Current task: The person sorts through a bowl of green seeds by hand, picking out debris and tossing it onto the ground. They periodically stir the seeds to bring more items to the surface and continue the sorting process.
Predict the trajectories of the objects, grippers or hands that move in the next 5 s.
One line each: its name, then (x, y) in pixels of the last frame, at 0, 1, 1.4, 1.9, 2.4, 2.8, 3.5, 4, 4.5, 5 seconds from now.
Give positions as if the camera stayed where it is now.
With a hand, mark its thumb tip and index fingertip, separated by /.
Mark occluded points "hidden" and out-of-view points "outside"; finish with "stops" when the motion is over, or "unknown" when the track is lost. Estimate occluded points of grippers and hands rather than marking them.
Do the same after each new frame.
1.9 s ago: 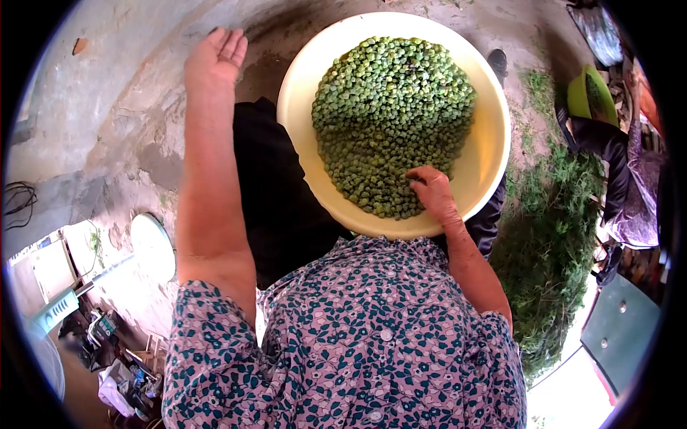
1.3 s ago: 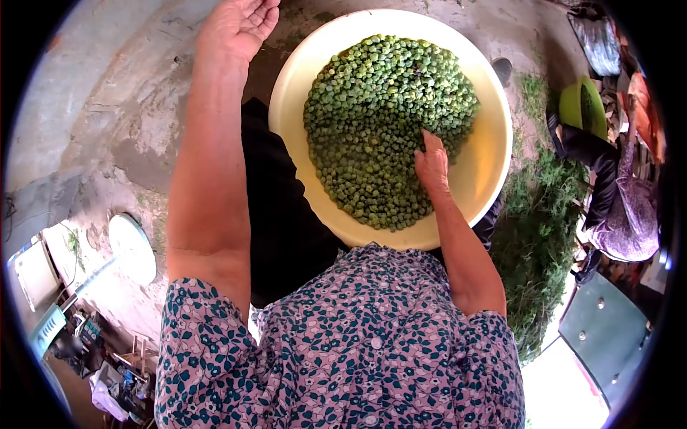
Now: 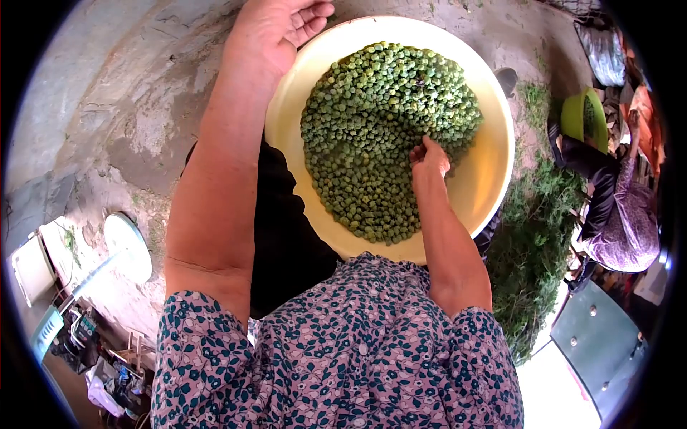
pile of green seeds: (386, 137) (404, 144) (404, 144) (404, 144) (399, 145) (398, 143) stops
left hand: outside (392, 183)/(401, 179) (398, 172)/(405, 161) (405, 151)/(410, 133) (402, 150)/(407, 132) (402, 150)/(408, 132) (402, 145)/(407, 128) (402, 145)/(409, 128) (401, 144)/(404, 128) (398, 144)/(403, 128)
right hand: (426, 137)/(427, 140) (512, 188)/(509, 186) (522, 187)/(527, 179) (441, 147)/(448, 144) (443, 150)/(447, 147) (443, 144)/(447, 145) (443, 151)/(445, 148) stops

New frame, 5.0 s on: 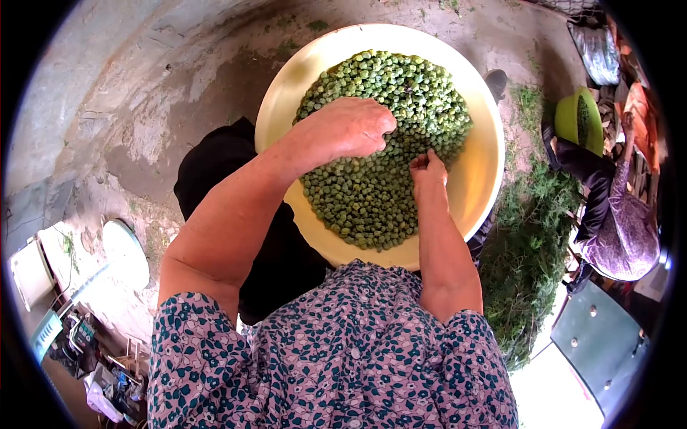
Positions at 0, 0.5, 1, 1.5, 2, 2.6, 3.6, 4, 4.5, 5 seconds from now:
left hand: (380, 147)/(386, 131) (383, 147)/(385, 132) (384, 140)/(388, 125) (396, 196)/(394, 191) (333, 74)/(338, 70) (287, 3)/(290, 6) outside (318, 15)/(325, 16) (371, 113)/(376, 115) (346, 141)/(369, 131)
right hand: (432, 151)/(429, 154) (433, 146)/(432, 149) (436, 142)/(435, 144) (420, 197)/(416, 194) (525, 215)/(518, 215) (389, 148)/(383, 140) (326, 147)/(333, 148) (336, 145)/(335, 144) (365, 141)/(367, 132) (448, 160)/(449, 154)

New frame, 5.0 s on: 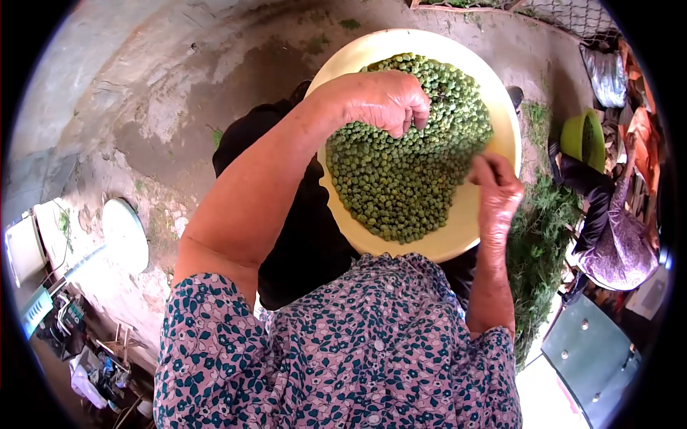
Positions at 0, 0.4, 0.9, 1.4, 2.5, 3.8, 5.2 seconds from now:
left hand: (398, 134)/(417, 127) (407, 134)/(419, 125) (417, 45)/(418, 44) stops
right hand: (480, 162)/(481, 157) (546, 209)/(551, 204) (358, 154)/(349, 141) (362, 189)/(360, 173) (372, 173)/(372, 168) (382, 167)/(381, 164) (361, 218)/(355, 197)

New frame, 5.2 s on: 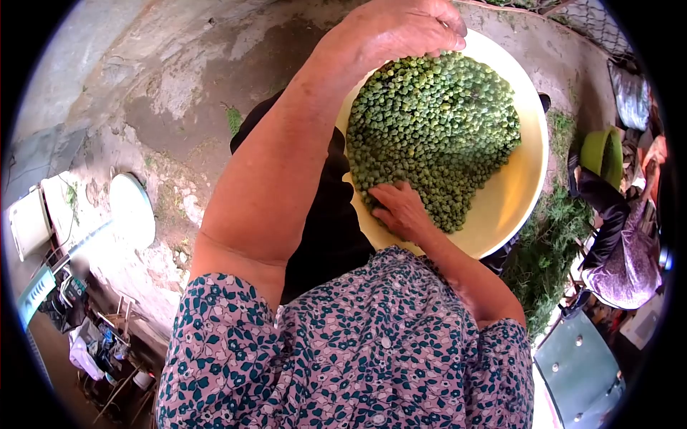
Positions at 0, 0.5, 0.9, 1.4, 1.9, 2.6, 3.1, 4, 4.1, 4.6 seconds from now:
left hand: (461, 41)/(457, 43) (460, 39)/(458, 41) (461, 37)/(459, 39) (461, 39)/(459, 38) (463, 41)/(461, 44) (469, 48)/(463, 48) (463, 46)/(457, 47) (471, 47)/(466, 48) (470, 47)/(465, 48) (466, 73)/(464, 65)
right hand: (378, 212)/(374, 189) (414, 166)/(409, 157) (398, 124)/(392, 114) (375, 154)/(368, 132) (410, 210)/(402, 195) (389, 173)/(392, 145) (415, 213)/(409, 200) (413, 145)/(415, 154) (416, 146)/(415, 153) (434, 162)/(430, 164)

